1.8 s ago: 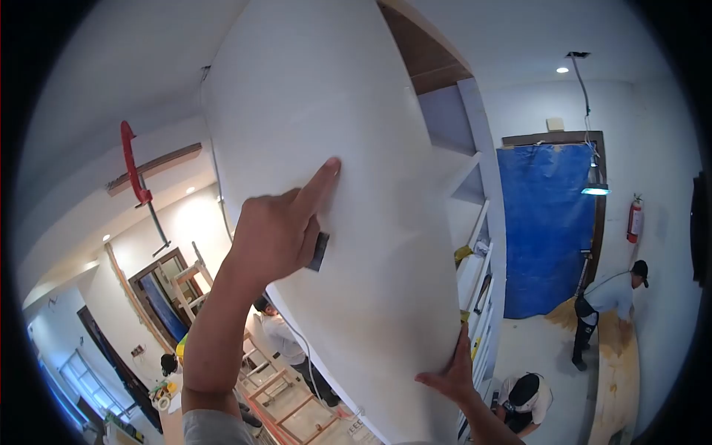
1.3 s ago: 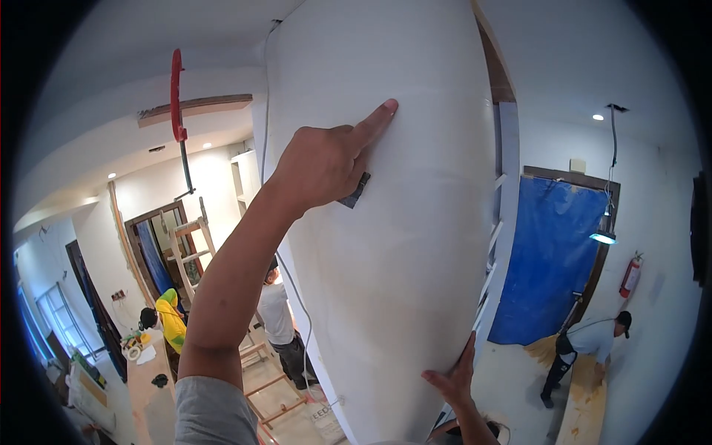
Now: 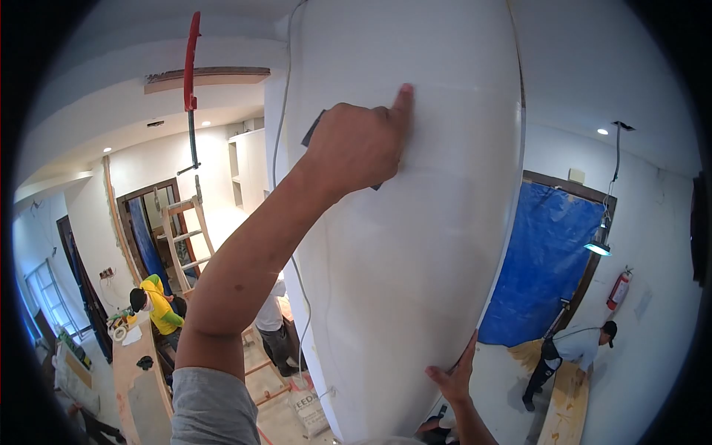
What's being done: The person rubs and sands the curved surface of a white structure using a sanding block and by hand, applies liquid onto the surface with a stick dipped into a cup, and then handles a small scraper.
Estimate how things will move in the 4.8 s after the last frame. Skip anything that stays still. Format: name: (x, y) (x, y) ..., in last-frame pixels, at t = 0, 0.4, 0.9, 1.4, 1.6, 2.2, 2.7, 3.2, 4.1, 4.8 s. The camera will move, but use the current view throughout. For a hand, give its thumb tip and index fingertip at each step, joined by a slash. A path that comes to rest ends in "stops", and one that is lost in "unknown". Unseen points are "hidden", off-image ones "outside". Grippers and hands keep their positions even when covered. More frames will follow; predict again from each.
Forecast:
dark gray piece of sandpaper: (315, 131) (312, 139) (326, 126) (398, 129) (395, 92) (389, 92) (379, 93) (339, 270) (397, 404) (382, 390)
left hand: (381, 138)/(400, 94) (378, 142)/(384, 101) (397, 134)/(430, 82) (414, 88)/(385, 100) (440, 69)/(392, 76) (450, 85)/(408, 79) (431, 81)/(407, 76) (393, 237)/(388, 240) (417, 377)/(416, 372) (417, 377)/(418, 376)
right hand: (425, 370)/(476, 331) (425, 370)/(475, 331) (425, 370)/(476, 331) (426, 370)/(476, 330) (426, 370)/(475, 331) (425, 369)/(474, 330) (425, 369)/(474, 328) (446, 372)/(480, 342) (454, 379)/(452, 385) (516, 253)/(527, 230)

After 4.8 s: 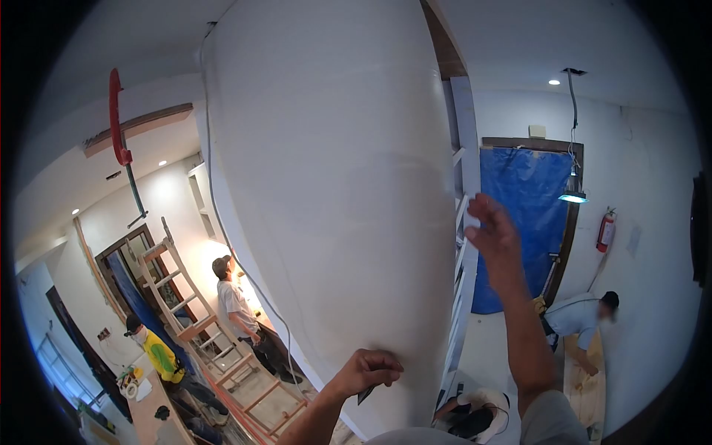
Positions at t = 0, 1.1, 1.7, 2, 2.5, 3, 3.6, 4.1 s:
right hand: (468, 228)/(477, 199) (389, 59)/(422, 23) (410, 48)/(423, 13) (517, 77)/(500, 65) (483, 118)/(486, 93) (433, 49)/(414, 57) (475, 80)/(468, 78) (432, 130)/(447, 87)

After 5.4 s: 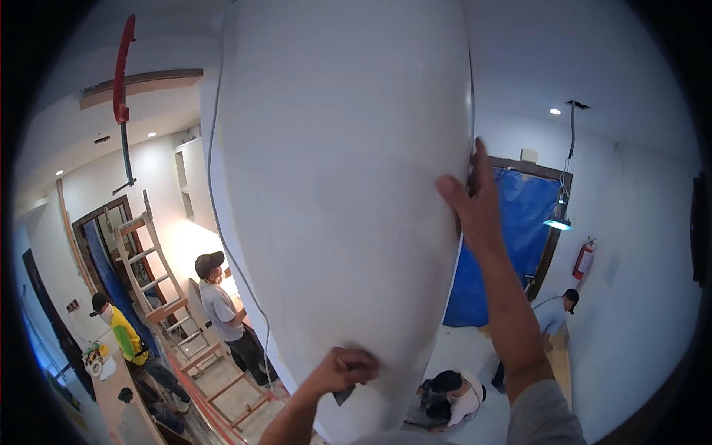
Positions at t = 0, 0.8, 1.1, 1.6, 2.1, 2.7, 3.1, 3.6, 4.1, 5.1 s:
dark gray piece of sandpaper: (344, 393) (388, 69) (406, 69) (387, 69) (371, 69) (362, 70) (322, 92) (338, 240) (356, 354) (351, 355)
left hand: (372, 370)/(373, 370) (442, 60)/(371, 39) (456, 71)/(392, 44) (438, 67)/(375, 37) (415, 60)/(361, 39) (391, 58)/(355, 47) (361, 51)/(320, 43) (390, 332)/(376, 266) (368, 308)/(351, 255) (364, 313)/(344, 263)
right hand: (439, 173)/(474, 143) (442, 187)/(464, 178) (444, 187)/(467, 179) unknown

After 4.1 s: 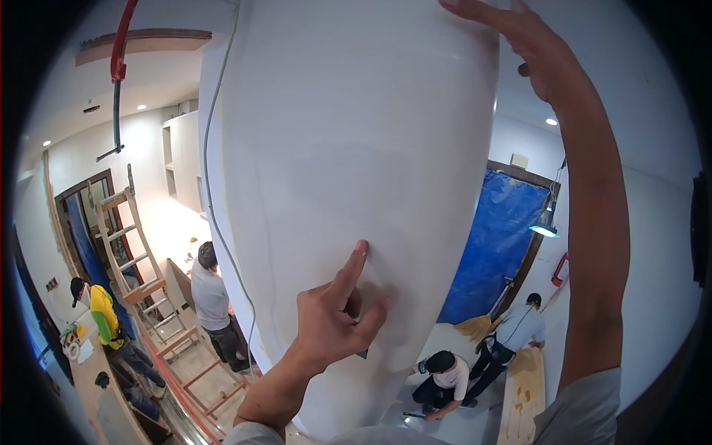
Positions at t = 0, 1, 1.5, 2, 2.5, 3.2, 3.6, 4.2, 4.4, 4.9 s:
dark gray piece of sandpaper: (363, 352) (355, 352) (366, 353) (367, 353) (359, 365) (351, 376) (355, 374) stops
left hand: (376, 302)/(362, 245) (368, 307)/(351, 253) (376, 309)/(351, 253) (372, 311)/(351, 258) (368, 328)/(351, 278) (361, 342)/(343, 293) stops
right hand: (444, 8)/(522, 17) (461, 47)/(501, 12) (568, 91)/(569, 106) (533, 63)/(536, 60) (310, 298)/(276, 239) (539, 104)/(583, 89) (380, 78)/(434, 9) (433, 152)/(435, 40) (451, 161)/(445, 72) (460, 131)/(480, 42)

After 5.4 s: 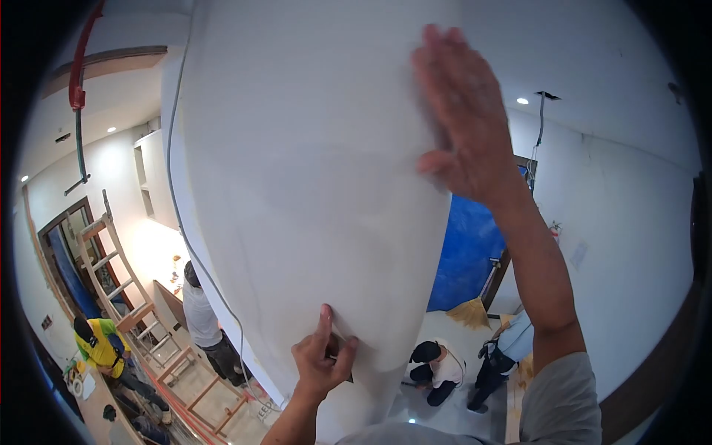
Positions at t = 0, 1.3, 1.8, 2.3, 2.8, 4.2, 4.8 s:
dark gray piece of sandpaper: (349, 376) (369, 411) (371, 419) (392, 424) (338, 252) (357, 55) (341, 56)
left hand: (348, 342)/(327, 304) (365, 377)/(364, 371) (374, 385)/(367, 384) (423, 384)/(404, 373) (377, 141)/(312, 105) (444, 38)/(346, 24) (425, 36)/(336, 23)
right hand: (417, 157)/(423, 54) (434, 279)/(412, 289) (429, 287)/(412, 293) (465, 385)/(437, 311) (429, 318)/(461, 256) (402, 309)/(445, 265) (403, 309)/(443, 265)

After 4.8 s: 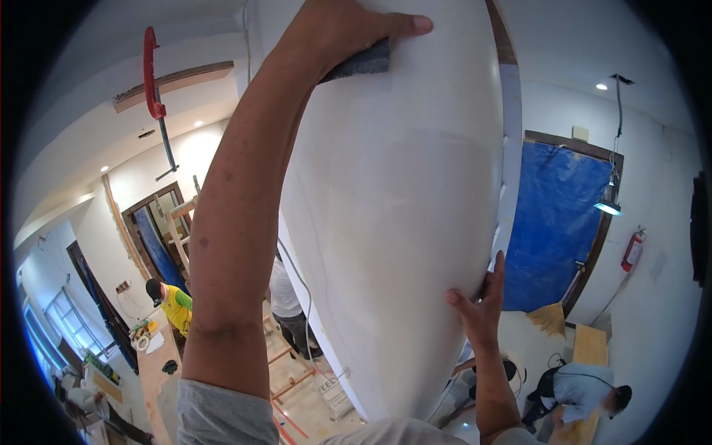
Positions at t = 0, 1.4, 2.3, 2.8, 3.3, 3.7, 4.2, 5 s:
dark gray piece of sandpaper: (363, 61) (405, 323) (407, 323) (406, 324) (408, 325) (410, 324) (406, 326) (414, 329)
left hand: (427, 29)/(356, 32) (431, 320)/(407, 264) (429, 317)/(411, 267) (428, 318)/(411, 268) (430, 319)/(410, 269) (432, 318)/(411, 268) (426, 321)/(405, 273) (429, 326)/(402, 282)
right hand: (445, 292)/(499, 256) (384, 69)/outside (479, 8)/outside (487, 3)/(525, 15) (362, 141)/(356, 64) (484, 54)/(523, 20) (501, 112)/(509, 128) (542, 144)/(559, 122)

